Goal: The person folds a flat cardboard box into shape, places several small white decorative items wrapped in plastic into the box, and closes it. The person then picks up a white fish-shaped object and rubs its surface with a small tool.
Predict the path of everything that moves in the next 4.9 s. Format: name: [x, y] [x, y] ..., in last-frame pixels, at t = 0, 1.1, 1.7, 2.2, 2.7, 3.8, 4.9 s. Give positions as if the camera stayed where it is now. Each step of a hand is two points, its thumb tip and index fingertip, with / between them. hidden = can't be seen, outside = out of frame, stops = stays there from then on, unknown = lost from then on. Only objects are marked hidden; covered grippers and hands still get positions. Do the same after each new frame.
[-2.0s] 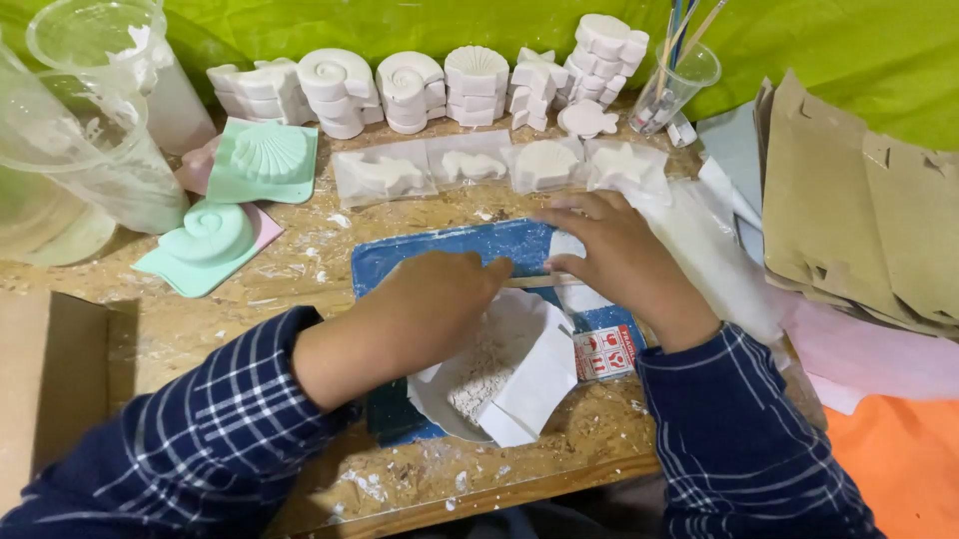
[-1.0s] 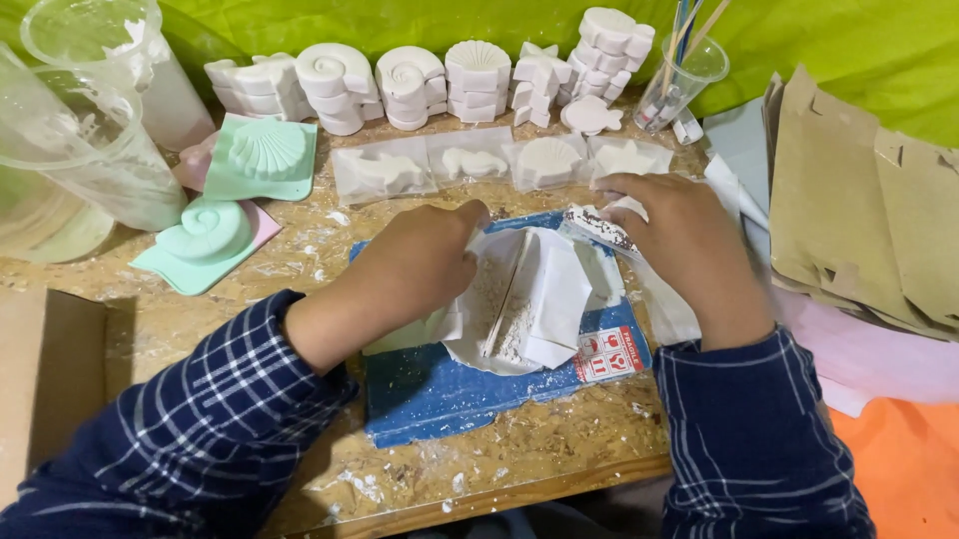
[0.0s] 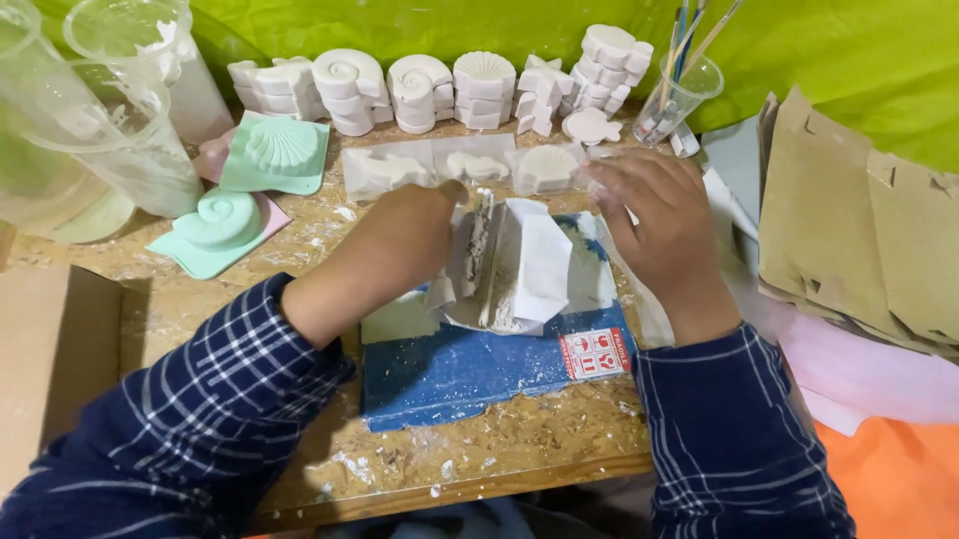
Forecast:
white paper bowl with plaster dust: [499, 266] [300, 197] stops
thin wooden stick: [493, 269] [303, 198] stops
plaster-covered sanding file: [477, 244] [281, 195] stops
brown foldable cardboard box: [865, 214] [865, 214] [920, 245] [881, 173] [907, 240] [538, 266] [552, 261]
left hand: [437, 232]/[449, 209] [445, 266]/[448, 252] [441, 266]/[443, 248] [451, 277]/[454, 258] [469, 289]/[488, 263] [379, 247]/[387, 189] [407, 396]/[407, 387]
right hand: [591, 191]/[586, 167] [720, 159]/[740, 151] [756, 222]/[795, 216] [943, 192]/[932, 209] outside [709, 271]/[734, 247] [493, 459]/[486, 397]

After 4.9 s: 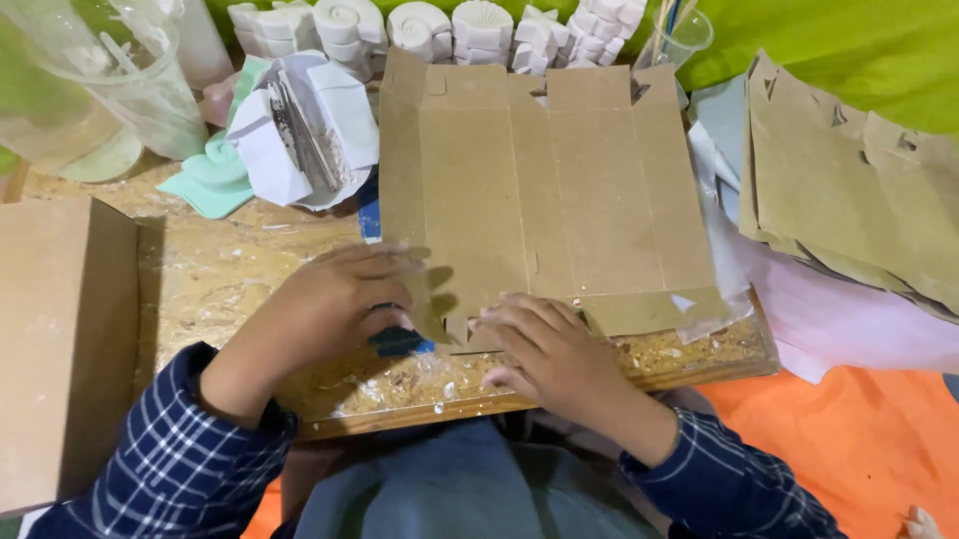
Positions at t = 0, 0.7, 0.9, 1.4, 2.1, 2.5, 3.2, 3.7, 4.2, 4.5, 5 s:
brown foldable cardboard box: [542, 207] [562, 200] [562, 197] [552, 192] [556, 183] [555, 185] [552, 183] [551, 184] [550, 186] [547, 188] [531, 194]
left hand: [408, 318]/[408, 312] [459, 289]/[468, 287] [467, 289]/[474, 286] [466, 292]/[474, 285] [467, 291]/[459, 310] [455, 299]/[460, 315] [466, 293]/[460, 316] [487, 326]/[479, 290] [468, 309]/[480, 301] [465, 313]/[475, 305] [441, 311]/[455, 296]
right hand: [487, 379]/[480, 324] [497, 316]/[491, 312] [496, 313]/[493, 310] [495, 309]/[490, 304] [508, 309]/[492, 306] [519, 309]/[496, 309] [511, 306]/[494, 312] [510, 306]/[506, 317] [523, 302]/[500, 291] [512, 295]/[497, 297] [487, 320]/[494, 289]

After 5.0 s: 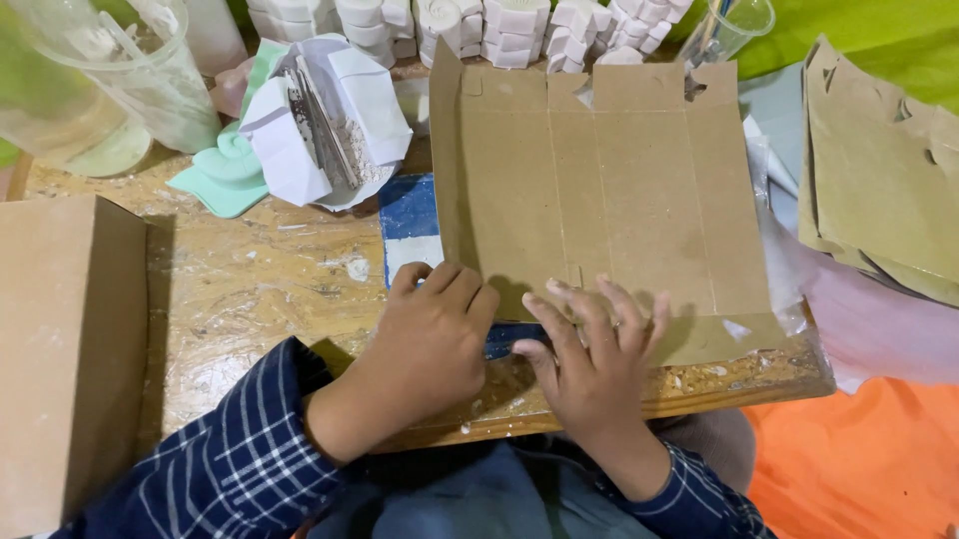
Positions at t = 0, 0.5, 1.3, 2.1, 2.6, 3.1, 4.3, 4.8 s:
brown foldable cardboard box: [587, 207] [599, 216] [602, 404] [557, 103] [509, 171] [504, 172] [502, 157] [491, 148]
left hand: [471, 326]/[487, 309] [511, 336]/[510, 304] [390, 251]/[426, 227] [584, 280]/[582, 299] [521, 303]/[553, 279] [580, 340]/[587, 294] [603, 288]/[612, 277] [608, 264]/[614, 258]
right hand: [524, 339]/[531, 304] [612, 338]/[603, 337] [899, 483]/[857, 471] [734, 172]/[669, 142] [712, 146]/[722, 116] [688, 180]/[694, 135] [641, 276]/[641, 258] [623, 274]/[625, 244]

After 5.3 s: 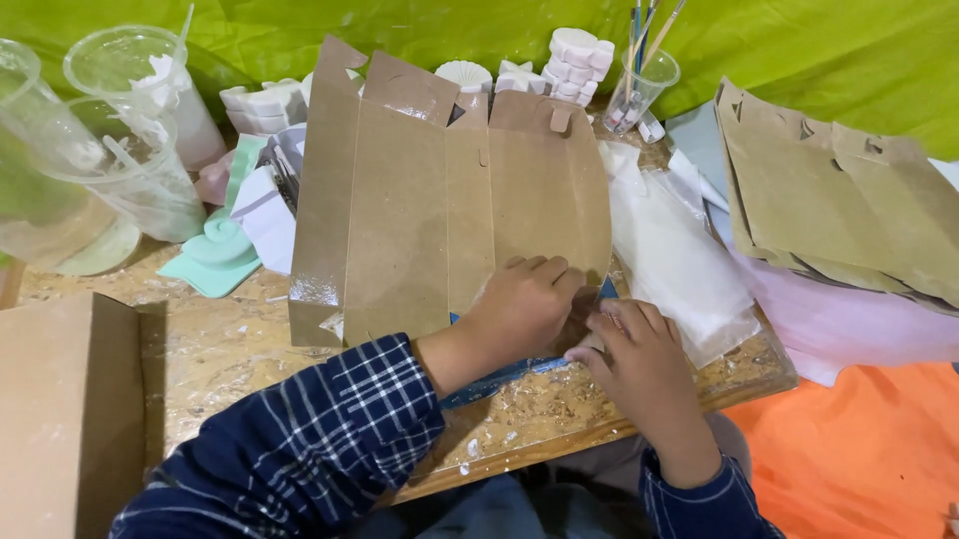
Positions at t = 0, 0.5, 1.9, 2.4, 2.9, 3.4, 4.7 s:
right hand: [572, 354]/[589, 326] [585, 355]/[591, 324] [596, 313]/[597, 318] stops

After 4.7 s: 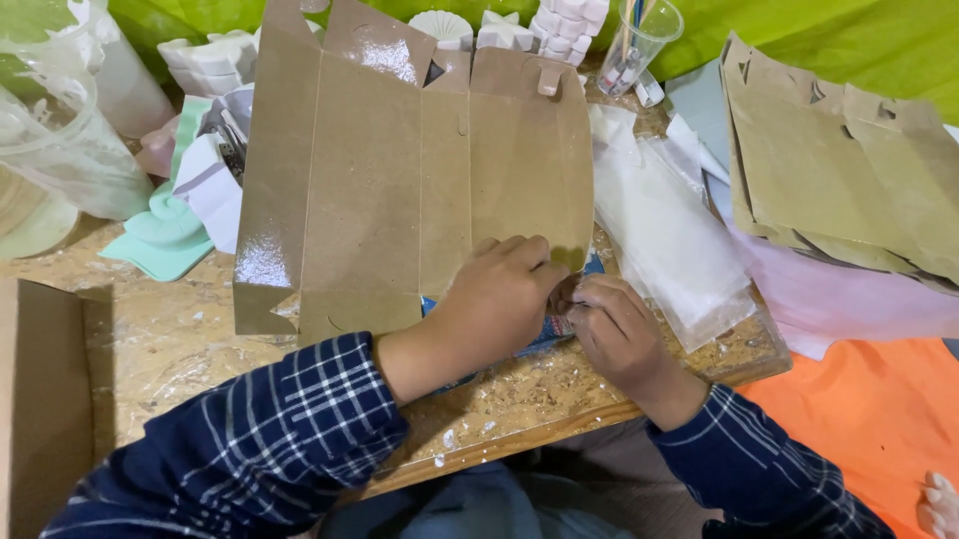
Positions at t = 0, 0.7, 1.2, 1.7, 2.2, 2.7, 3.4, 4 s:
brown foldable cardboard box: [436, 183] [438, 185] [438, 187] [443, 193] [481, 204] [477, 193] [461, 184] [465, 190]
left hand: [544, 281]/[558, 278] [556, 296]/[561, 281] [556, 304]/[558, 290] [557, 302]/[563, 286] [450, 413]/[471, 311] [428, 312]/[432, 308] [432, 322]/[447, 315] [437, 319]/[452, 310]
right hand: [570, 295]/[573, 310] [571, 309]/[582, 272] [575, 299]/[584, 286] [593, 279]/[594, 290] [590, 318]/[591, 276] [520, 298]/[525, 292] [467, 300]/[477, 320] [499, 310]/[485, 313]

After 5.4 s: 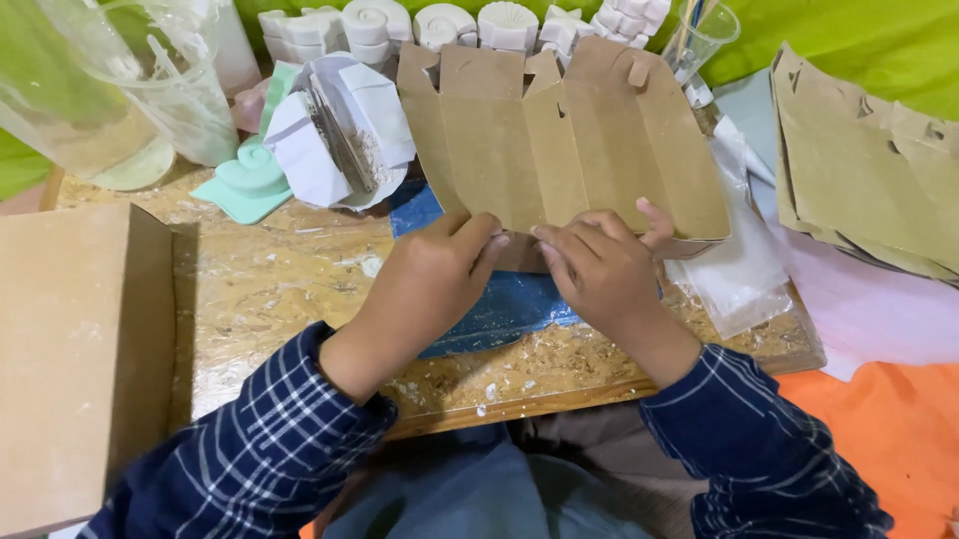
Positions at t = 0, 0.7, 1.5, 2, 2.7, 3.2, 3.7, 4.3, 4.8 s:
brown foldable cardboard box: [556, 154] [562, 143] [563, 139] [566, 141] [570, 141] [579, 159] [544, 159] [523, 187] [526, 178]
left hand: [497, 242]/[492, 238] [511, 250]/[512, 252] [513, 255]/[520, 260] [507, 272]/[524, 268] [472, 194]/[469, 194] [389, 133]/[356, 98] [524, 274]/[578, 307] [542, 314]/[582, 283] [547, 306]/[549, 315]
right hand: [541, 237]/[538, 228] [562, 243]/[545, 243] [551, 244]/[543, 235] [546, 251]/[542, 238] [553, 254]/[542, 263] [657, 312]/[654, 324] [707, 119]/[691, 140] [714, 110]/[696, 103] [601, 355]/[612, 344]

